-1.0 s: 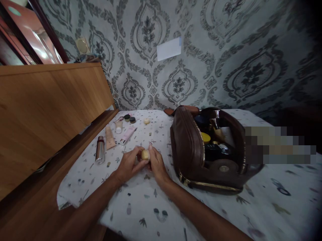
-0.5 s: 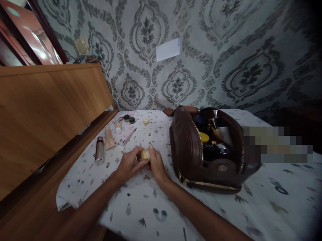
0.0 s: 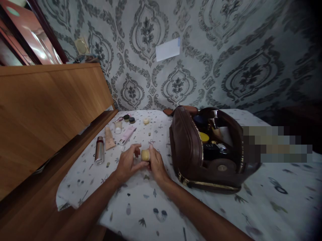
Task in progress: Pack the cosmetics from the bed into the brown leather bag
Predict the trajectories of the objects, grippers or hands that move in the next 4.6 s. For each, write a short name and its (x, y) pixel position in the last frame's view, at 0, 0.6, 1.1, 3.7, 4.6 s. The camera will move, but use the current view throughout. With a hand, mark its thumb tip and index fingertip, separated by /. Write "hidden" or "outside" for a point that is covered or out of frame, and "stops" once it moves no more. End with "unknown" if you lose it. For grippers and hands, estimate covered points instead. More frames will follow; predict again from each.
small jar with gold lid: (145, 155) (146, 155) (147, 158) (198, 124) (198, 124)
left hand: (148, 161)/(143, 147) (148, 161)/(148, 149) (146, 163)/(149, 152) (202, 110)/(202, 110) (127, 142)/(125, 138)
right hand: (150, 144)/(145, 155) (150, 144)/(146, 155) (153, 143)/(146, 157) (152, 142)/(145, 151) (140, 154)/(139, 162)

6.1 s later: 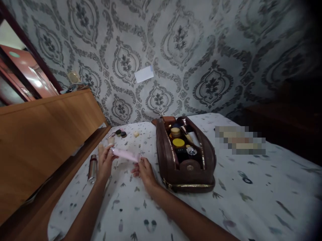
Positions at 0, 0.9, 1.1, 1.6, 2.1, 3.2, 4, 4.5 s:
pink cosmetic tube: (126, 155) (126, 157) (124, 156) (125, 159) (125, 158) (133, 152) stops
left hand: (113, 149)/(114, 145) (110, 152)/(111, 148) (109, 151)/(110, 148) (110, 152)/(111, 149) (110, 152)/(111, 149) (133, 140)/(131, 136) (135, 147)/(132, 146) (136, 147)/(133, 146)
right hand: (136, 157)/(137, 159) (131, 160)/(132, 159) (131, 161)/(132, 158) (132, 161)/(131, 160) (133, 165)/(135, 156) (135, 161)/(137, 157) (132, 167)/(134, 159) (132, 168)/(133, 158)

